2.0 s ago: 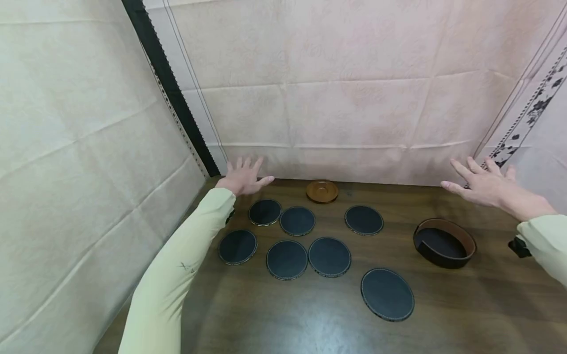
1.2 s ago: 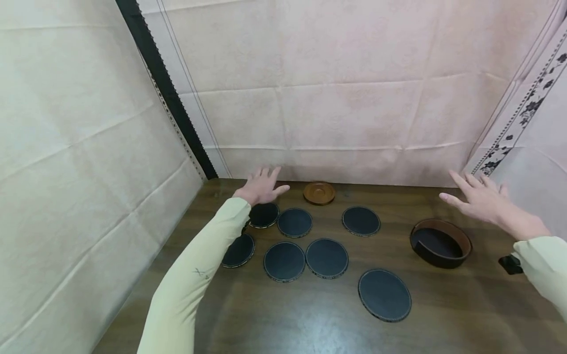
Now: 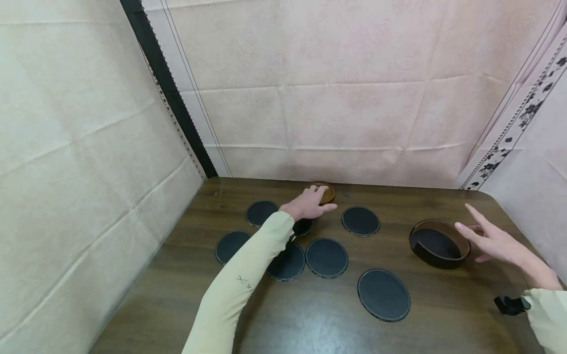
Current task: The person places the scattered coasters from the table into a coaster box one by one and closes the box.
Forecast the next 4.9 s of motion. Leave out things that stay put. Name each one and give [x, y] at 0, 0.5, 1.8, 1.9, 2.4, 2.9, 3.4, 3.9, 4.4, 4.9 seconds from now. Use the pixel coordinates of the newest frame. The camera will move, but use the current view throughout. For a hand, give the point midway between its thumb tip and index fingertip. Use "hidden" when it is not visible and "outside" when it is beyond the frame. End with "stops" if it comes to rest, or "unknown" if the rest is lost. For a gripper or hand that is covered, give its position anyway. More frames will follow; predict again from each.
round black coaster: [361, 221] [361, 221] [366, 224] [366, 224] [370, 224] [389, 216] [409, 217] [425, 223] [429, 235] [431, 243]
left hand: [330, 196] [353, 204] [357, 214] [356, 212] [360, 209] [373, 205] [390, 208] [406, 215] [412, 221] [413, 228]
right hand: [461, 215] [453, 227] [451, 236] stops

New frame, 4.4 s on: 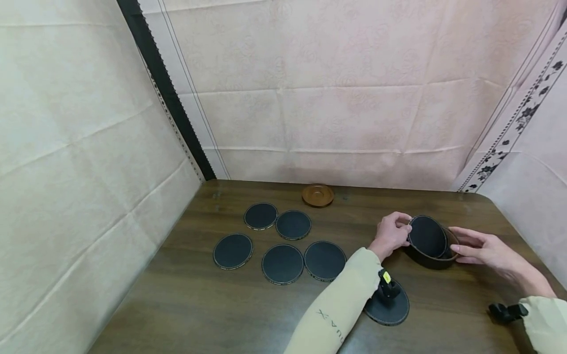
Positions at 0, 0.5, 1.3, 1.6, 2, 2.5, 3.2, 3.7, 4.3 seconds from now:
round black coaster: [386, 303] [386, 303] [386, 303] [386, 303] [386, 303] [386, 303] [384, 300] [386, 298] [394, 295]
left hand: [410, 224] [412, 230] [400, 233] [397, 238] [394, 249] [390, 275] [379, 293] [380, 282] [386, 270]

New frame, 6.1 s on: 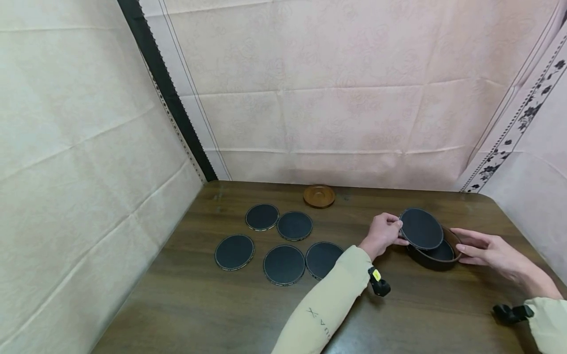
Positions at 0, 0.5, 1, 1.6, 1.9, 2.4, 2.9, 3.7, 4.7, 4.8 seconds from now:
round black coaster: [421, 229] [429, 238] [432, 240] [433, 245] stops
left hand: [400, 223] [412, 228] [416, 238] [414, 243] [400, 242] [373, 240] [347, 250] [330, 260] [332, 239] [336, 238]

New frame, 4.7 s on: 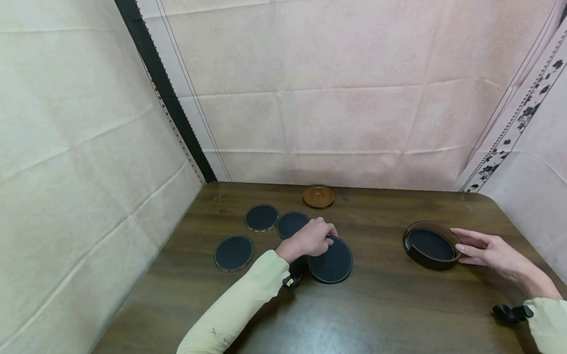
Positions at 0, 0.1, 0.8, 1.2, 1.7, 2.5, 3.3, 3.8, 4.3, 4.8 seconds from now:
round black coaster: [330, 260] [333, 258] [366, 237] [386, 227] [412, 222] [428, 232] [432, 243] stops
left hand: [332, 240] [335, 238] [357, 221] [371, 212] [392, 211] [413, 223] [411, 231] [390, 227] [365, 233] [324, 240]

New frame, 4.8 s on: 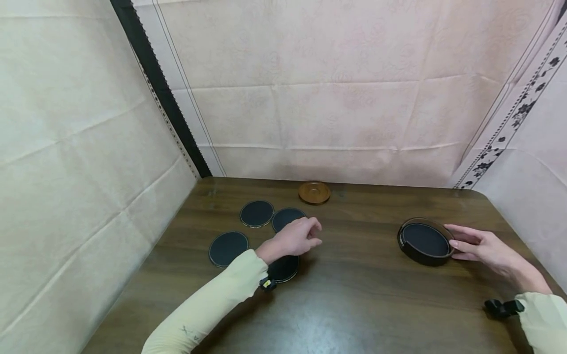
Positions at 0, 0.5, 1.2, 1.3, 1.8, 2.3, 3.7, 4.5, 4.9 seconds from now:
round black coaster: [282, 267] [282, 267] [280, 263] [281, 264] [288, 260] [305, 247] [384, 217] [416, 222] [423, 230]
left hand: [319, 237] [291, 249] [285, 253] [286, 252] [290, 241] [301, 229] [366, 204] [398, 211] [406, 220]

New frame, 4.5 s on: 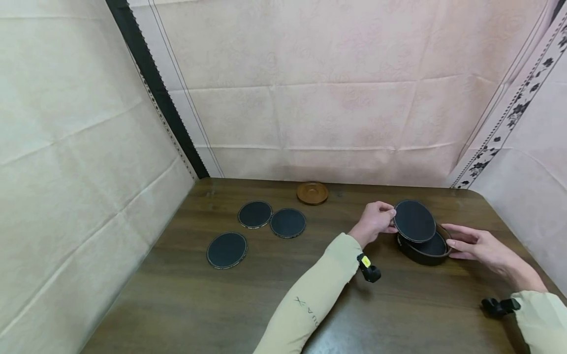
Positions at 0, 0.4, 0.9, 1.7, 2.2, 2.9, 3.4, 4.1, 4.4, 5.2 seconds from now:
round black coaster: [414, 221] [420, 230] [425, 238] stops
round black coaster: [288, 223] [288, 223] [288, 223] [288, 223] [288, 223] [288, 223] [289, 224] [289, 222] [293, 222] [323, 216]
left hand: [395, 211] [404, 220] [406, 228] [375, 216] [343, 216] [299, 216] [288, 217] [286, 210] [289, 206] [311, 203]

